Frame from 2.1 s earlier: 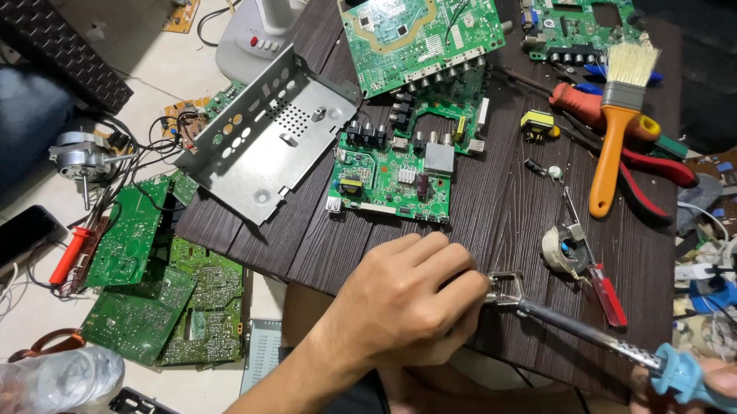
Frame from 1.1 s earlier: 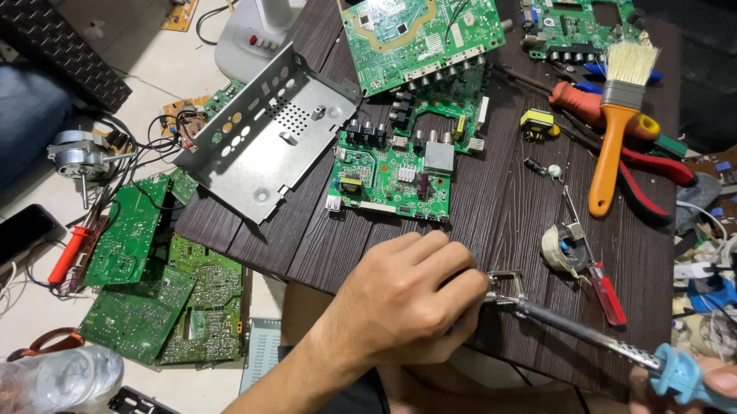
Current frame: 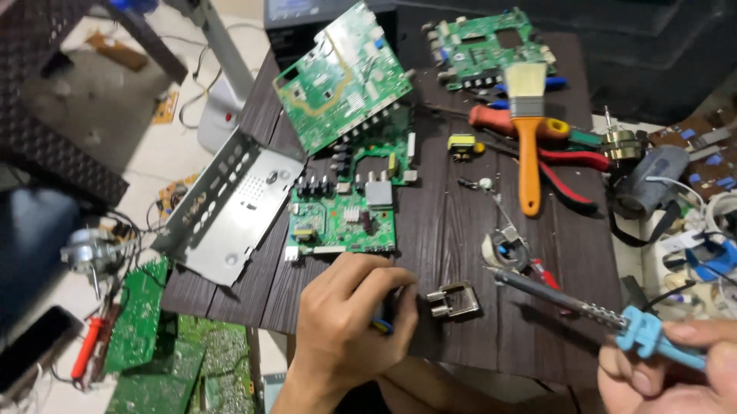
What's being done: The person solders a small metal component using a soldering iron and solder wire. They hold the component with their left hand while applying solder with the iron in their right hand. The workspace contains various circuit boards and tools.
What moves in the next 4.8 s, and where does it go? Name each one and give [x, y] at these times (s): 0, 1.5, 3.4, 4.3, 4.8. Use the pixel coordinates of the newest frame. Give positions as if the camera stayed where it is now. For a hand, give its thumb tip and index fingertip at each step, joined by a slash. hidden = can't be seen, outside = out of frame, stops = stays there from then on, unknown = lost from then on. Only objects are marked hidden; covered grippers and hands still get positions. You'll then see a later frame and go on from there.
soldering iron with light blue handle: [622, 325] [660, 272] [620, 252] [638, 247] [636, 245]
blue spool of solder wire: [383, 319] [336, 285] stops
green circuit board with yellow trace: [342, 78] [342, 78] [356, 107] [350, 108] [350, 108]
small yellow transformer: [462, 146] [462, 146] [462, 146] [446, 147] hidden
left hand: [411, 282]/[409, 283] [385, 322]/[312, 224] [363, 157]/[358, 52] [459, 166]/[476, 140] [487, 176]/[499, 150]
right hand: [698, 340]/[683, 341] [661, 333]/[659, 304] [622, 307]/[604, 284] [645, 307]/[633, 274] [646, 305]/[633, 274]

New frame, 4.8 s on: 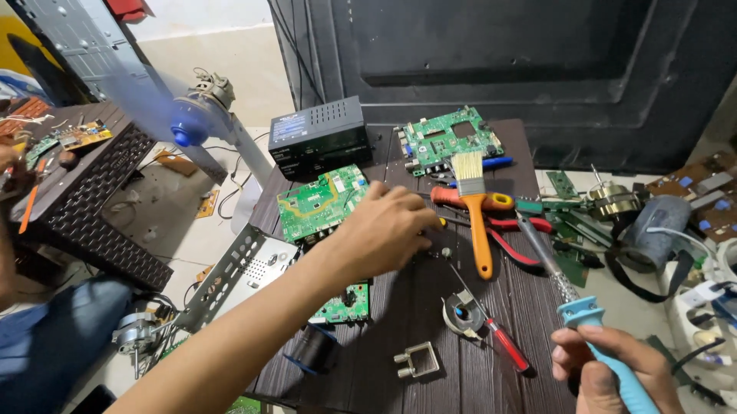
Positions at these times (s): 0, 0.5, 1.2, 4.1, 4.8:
soldering iron with light blue handle: [576, 302] [572, 304] [564, 318] outside outside
left hand: [431, 250]/[440, 228] [447, 252]/[434, 253] [379, 352]/[387, 338] [367, 348]/[373, 340] [367, 346]/[373, 341]
right hand: [589, 361]/[583, 331] [588, 359]/[582, 330] [594, 387]/[590, 343] outside outside

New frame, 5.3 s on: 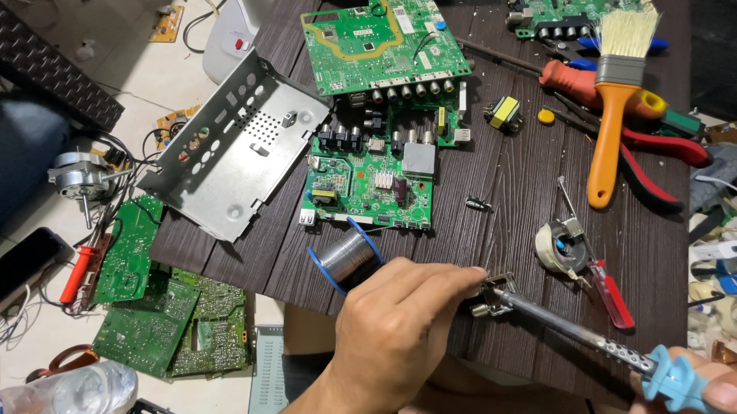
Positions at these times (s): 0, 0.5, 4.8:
right hand: [723, 402]/[700, 383] [714, 388]/[657, 370] [712, 393]/[640, 381]

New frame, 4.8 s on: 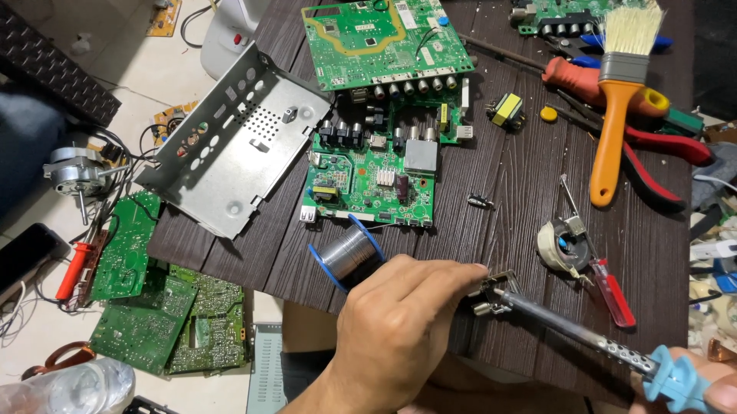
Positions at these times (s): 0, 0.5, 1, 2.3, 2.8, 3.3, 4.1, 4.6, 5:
soldering iron with light blue handle: [649, 368] [651, 366] [652, 366] [653, 363] [660, 364] [667, 365] [693, 373] [688, 354] outside
left hand: [467, 276]/[481, 269] [468, 277]/[481, 269] [465, 276]/[481, 269] [466, 277]/[480, 269] [467, 278]/[481, 269] [475, 289]/[481, 275] [401, 339]/[369, 290] outside [439, 231]/[451, 246]

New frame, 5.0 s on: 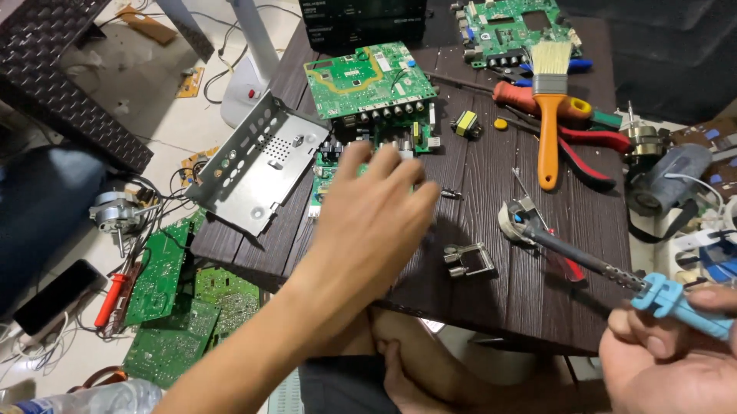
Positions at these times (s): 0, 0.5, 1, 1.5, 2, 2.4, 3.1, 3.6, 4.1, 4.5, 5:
soldering iron with light blue handle: [640, 287] [641, 289] [636, 288] [614, 290] [607, 300] [597, 307] [587, 316] [587, 323] [582, 327] stops
blue spool of solder wire: [346, 235] [346, 235] [346, 235] [352, 249] [379, 269] [392, 287] [394, 274] [411, 270] [418, 271] stops
left hand: [406, 198]/[416, 207] [428, 173]/[423, 195] [386, 233]/[362, 177] [394, 254]/[366, 195] [412, 268]/[401, 227] [454, 315]/[420, 241] [440, 289]/[425, 203] [437, 283]/[421, 213] [442, 280]/[428, 217] stops
right hand: [733, 313]/[700, 310] [723, 319]/[697, 317] [693, 321]/[700, 311] [656, 292]/[649, 341] [654, 302]/[638, 348] [654, 318]/[617, 329] [628, 321]/[609, 333] [629, 328]/[602, 356] [625, 331]/[601, 353] [627, 327]/[603, 350] [620, 328]/[596, 352]

